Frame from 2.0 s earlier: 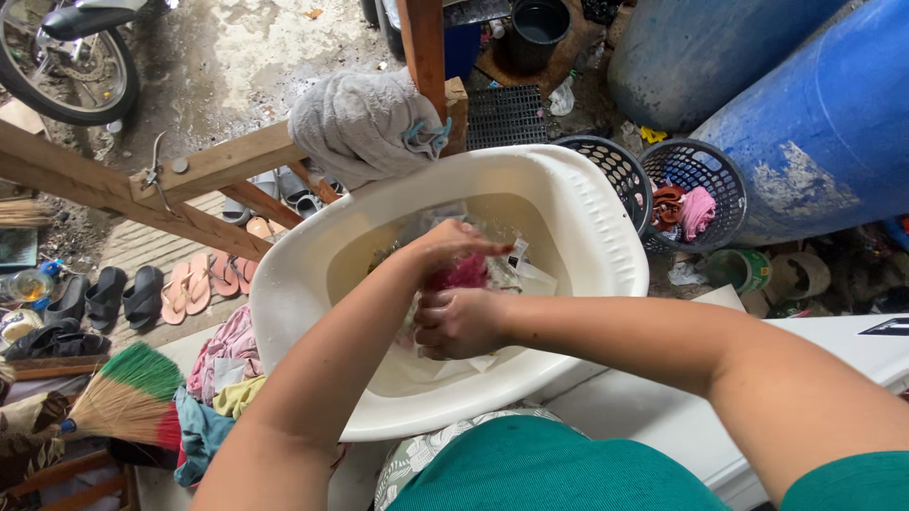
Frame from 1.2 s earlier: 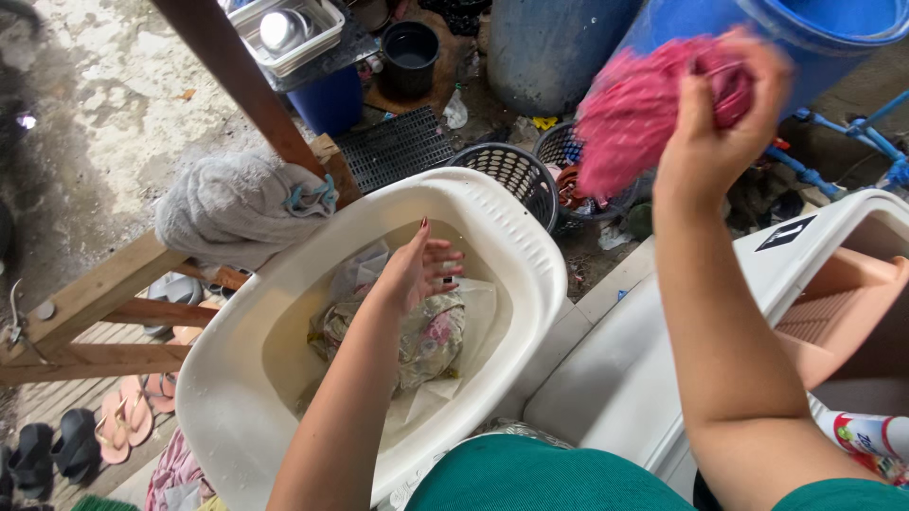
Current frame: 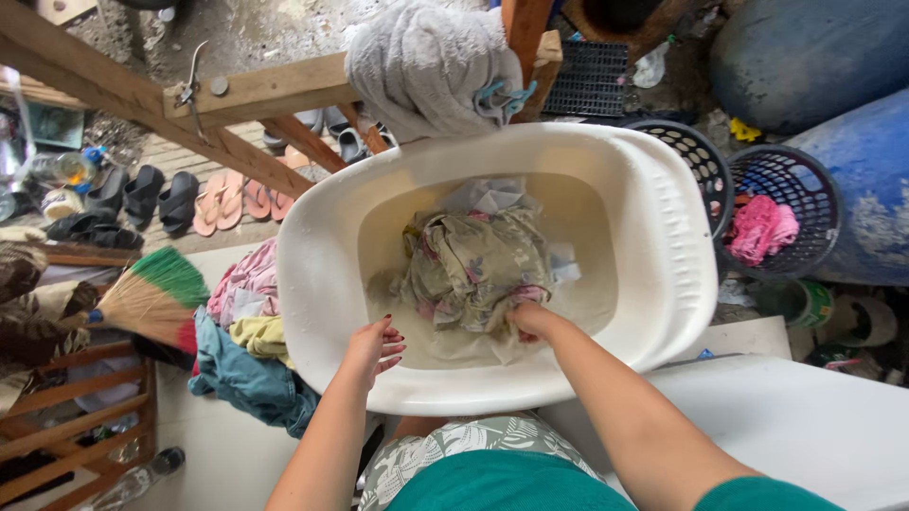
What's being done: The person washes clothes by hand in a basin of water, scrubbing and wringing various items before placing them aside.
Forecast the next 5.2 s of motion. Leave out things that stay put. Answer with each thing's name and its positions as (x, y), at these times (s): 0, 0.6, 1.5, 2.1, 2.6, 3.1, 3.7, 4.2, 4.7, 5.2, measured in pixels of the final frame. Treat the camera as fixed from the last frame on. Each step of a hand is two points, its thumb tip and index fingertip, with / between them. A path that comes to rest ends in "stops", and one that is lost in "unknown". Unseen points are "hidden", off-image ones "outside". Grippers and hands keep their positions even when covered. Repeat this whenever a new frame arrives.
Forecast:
white cloth with blue print: (490, 345) (539, 271) (430, 240) (469, 314) (462, 270) (510, 227) (493, 222) (480, 236) (510, 208) (507, 210)
beige and mustard floral cloth: (476, 265) (505, 209) (477, 224) stops
left hand: (389, 319)/(394, 333) (516, 274)/(498, 249) (338, 227)/(358, 225) (418, 342)/(397, 321) (477, 269)/(457, 238) (497, 218)/(504, 205) (443, 268)/(432, 237) (460, 217)/(474, 206) (498, 194)/(493, 179) (503, 195)/(513, 200)
right hand: (508, 313)/(514, 321) (629, 206)/(596, 181) (491, 261)/(487, 248) (498, 342)/(496, 332) (503, 295)/(486, 286) (553, 210)/(511, 215) (548, 190)/(528, 192) (488, 227)/(468, 233) (554, 206)/(549, 197) (543, 203)/(536, 209)

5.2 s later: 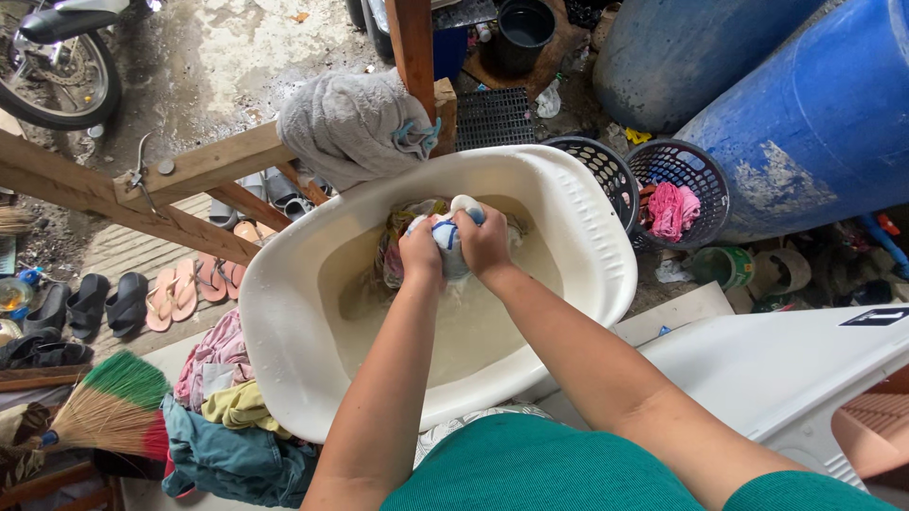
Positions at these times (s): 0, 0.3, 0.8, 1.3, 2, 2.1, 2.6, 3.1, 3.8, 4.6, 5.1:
white cloth with blue print: (449, 238) (477, 242) (737, 159) (684, 201) stops
beige and mustard floral cloth: (402, 238) (402, 238) (402, 238) (422, 239) (349, 252) (365, 247) (426, 269) (421, 255) (414, 259) (420, 276) (410, 265)
left hand: (430, 218)/(440, 221) (458, 212)/(470, 217) (467, 221)/(490, 240) (354, 316)/(369, 325) (400, 312)/(347, 296) (394, 296)/(368, 281) (351, 296)/(348, 297) (431, 314)/(404, 256) (424, 298)/(410, 257) (443, 323)/(418, 285) (403, 312)/(391, 277)
right hand: (460, 214)/(456, 222) (503, 207)/(496, 213) (726, 189)/(712, 205) (455, 271)/(465, 238) (380, 226)/(366, 237) (405, 206)/(386, 214) (535, 212)/(533, 226) (432, 288)/(430, 240) (428, 284)/(429, 255) (467, 289)/(469, 261) (436, 299)/(427, 269)

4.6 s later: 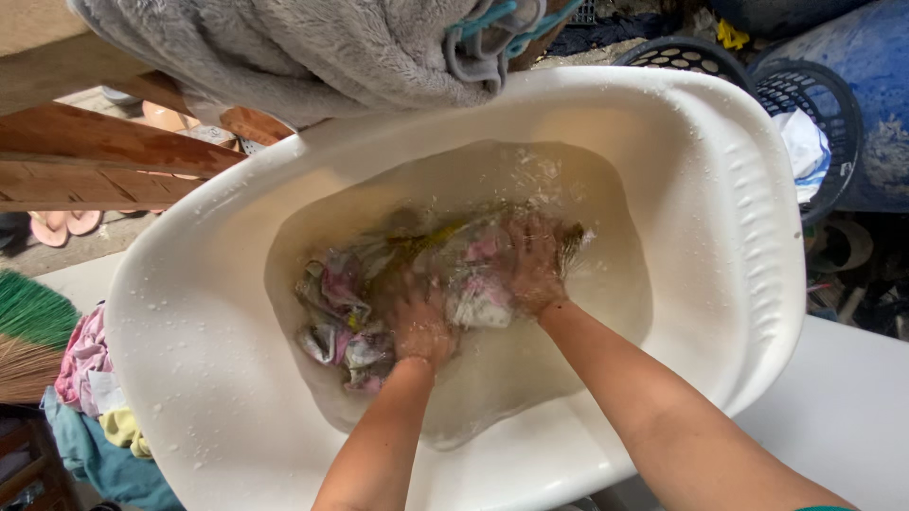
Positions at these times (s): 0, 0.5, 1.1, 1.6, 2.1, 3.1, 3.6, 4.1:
beige and mustard floral cloth: (440, 284) (427, 277) (413, 292) (416, 296) outside outside hidden hidden
left hand: (464, 335)/(430, 275) (406, 319)/(391, 263) (411, 331)/(367, 281) (383, 346)/(374, 339) (433, 392)/(351, 323) (402, 231)/(472, 233) (405, 453)/(469, 409) (320, 299)/(400, 280)
right hand: (498, 275)/(505, 235) (458, 304)/(447, 254) (480, 299)/(490, 253) (488, 317)/(495, 302) (524, 317)/(516, 328) (450, 337)/(503, 233) (580, 300)/(483, 281) (619, 453)/(526, 368)

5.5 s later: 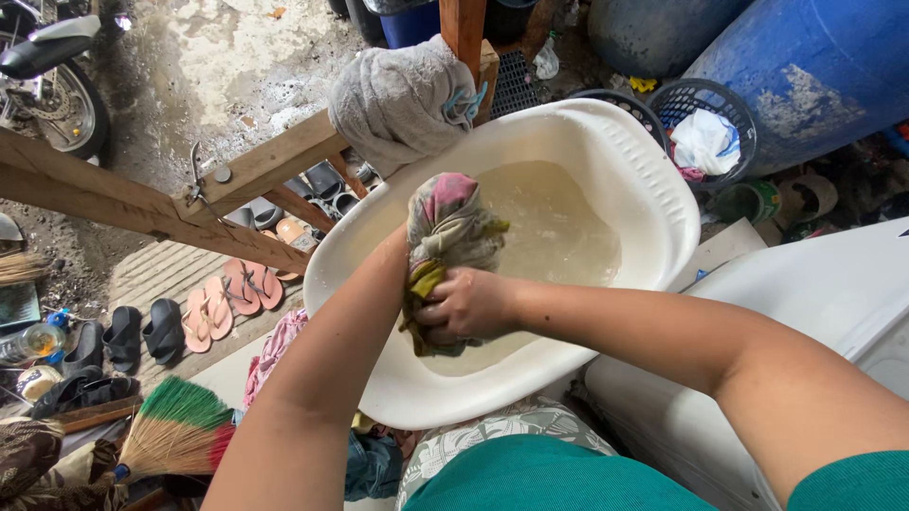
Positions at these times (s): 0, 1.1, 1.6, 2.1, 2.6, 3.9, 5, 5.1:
beige and mustard floral cloth: (447, 248) (513, 226) (804, 66) (753, 79) (685, 128) hidden hidden hidden
teal garment: (372, 461) (372, 461) (372, 461) (372, 461) (372, 461) (372, 461) (308, 307) (380, 260)
pale yellow garment: (322, 409) (322, 409) (322, 409) (322, 409) (322, 409) (355, 369) (377, 432) (428, 392)
left hand: (463, 180)/(483, 199) (511, 175)/(519, 188) (630, 155)/(629, 160) (556, 184)/(560, 192) (434, 252)/(441, 258) outside (335, 408)/(304, 414) (373, 369)/(345, 371)
right hand: (449, 335)/(435, 339) (523, 281)/(522, 262) outside/(883, 25) (808, 64)/(810, 68) (548, 168)/(545, 170) (340, 418)/(335, 399) (351, 294)/(314, 296) (433, 213)/(407, 207)

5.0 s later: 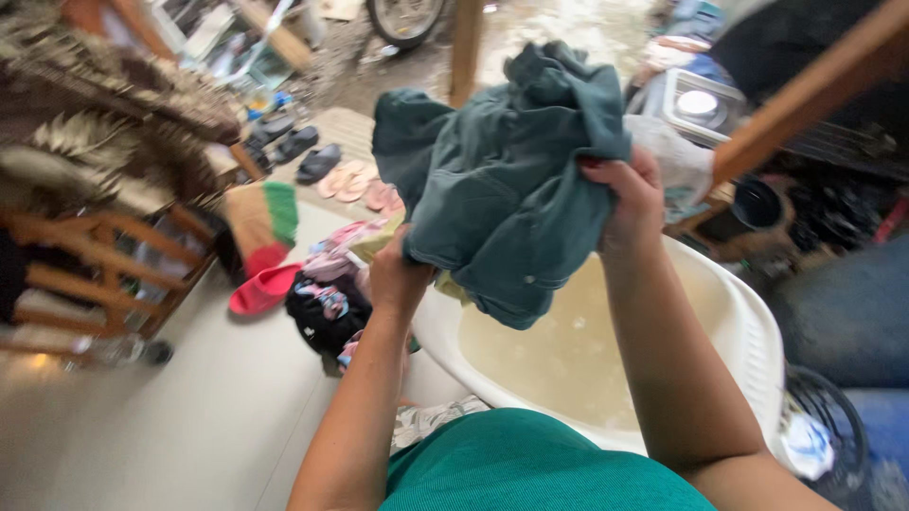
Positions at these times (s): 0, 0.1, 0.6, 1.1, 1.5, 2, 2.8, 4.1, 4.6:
teal garment: (511, 177) (565, 205) (548, 286) stops
pale yellow garment: (447, 284) (491, 305) (606, 323) stops
black garment: (324, 315) (324, 315) (324, 315) (324, 315) (324, 315) (300, 312) (281, 345) (277, 338) (272, 305)
blue and pink patterned garment: (327, 298) (327, 298) (327, 298) (327, 298) (327, 298) (315, 286) (321, 325) (322, 327) (318, 300)
light pink garment: (341, 253) (341, 253) (341, 253) (341, 253) (341, 253) (341, 253) (356, 252) (364, 259) (364, 265)
white plastic sachet: (370, 246) (370, 246) (370, 246) (370, 246) (370, 246) (370, 246) (370, 246) (290, 226) (302, 225)
left hand: (438, 248)/(421, 231) (479, 256)/(465, 238) (479, 261)/(472, 256) (316, 306)/(315, 308) (256, 351)/(256, 355) (261, 348)/(274, 368) (290, 346)/(298, 361) (289, 339)/(292, 352) (289, 307)/(288, 304)
right hand: (591, 171)/(580, 151) (660, 191)/(653, 173) (640, 263)/(635, 265) (438, 267)/(439, 272) (345, 327)/(369, 288) (320, 315)/(315, 301) (364, 274)/(372, 224) (377, 253)/(373, 248) (361, 223)/(374, 215)

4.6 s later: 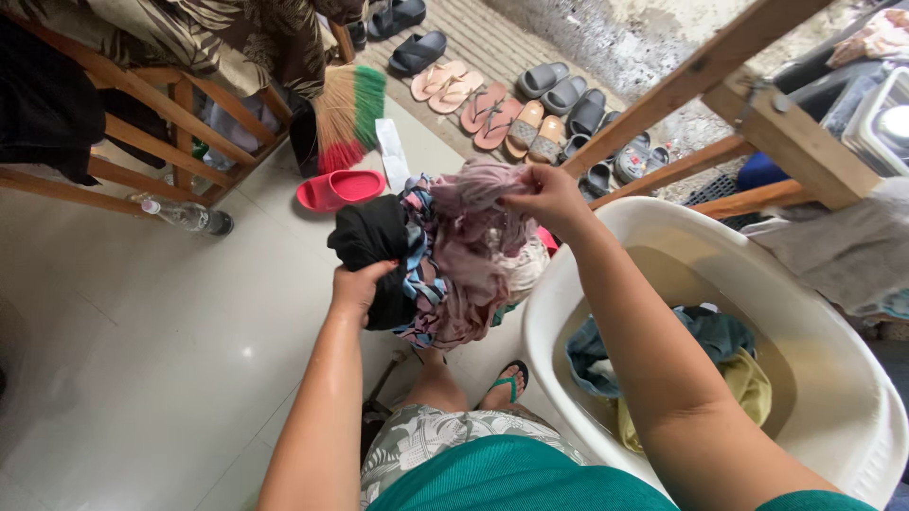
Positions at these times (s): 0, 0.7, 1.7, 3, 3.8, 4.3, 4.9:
black garment: (372, 253) (822, 248) (813, 360) (608, 283) (635, 290) (635, 270) (588, 278)
blue and pink patterned garment: (422, 263) (799, 292) (770, 406) (699, 410) stops
light pink garment: (476, 234) (704, 299) (697, 321) stops
left hand: (392, 263)/(389, 257) (806, 284)/(827, 227) (797, 350)/(788, 330) (593, 325)/(595, 279) (608, 262)/(604, 262) (600, 290)/(617, 250) (578, 301)/(587, 273)
right hand: (505, 200)/(522, 192) (863, 323)/(874, 307) outside (588, 302)/(608, 279) (639, 315)/(672, 303) (629, 271)/(641, 261) (595, 280)/(605, 272)

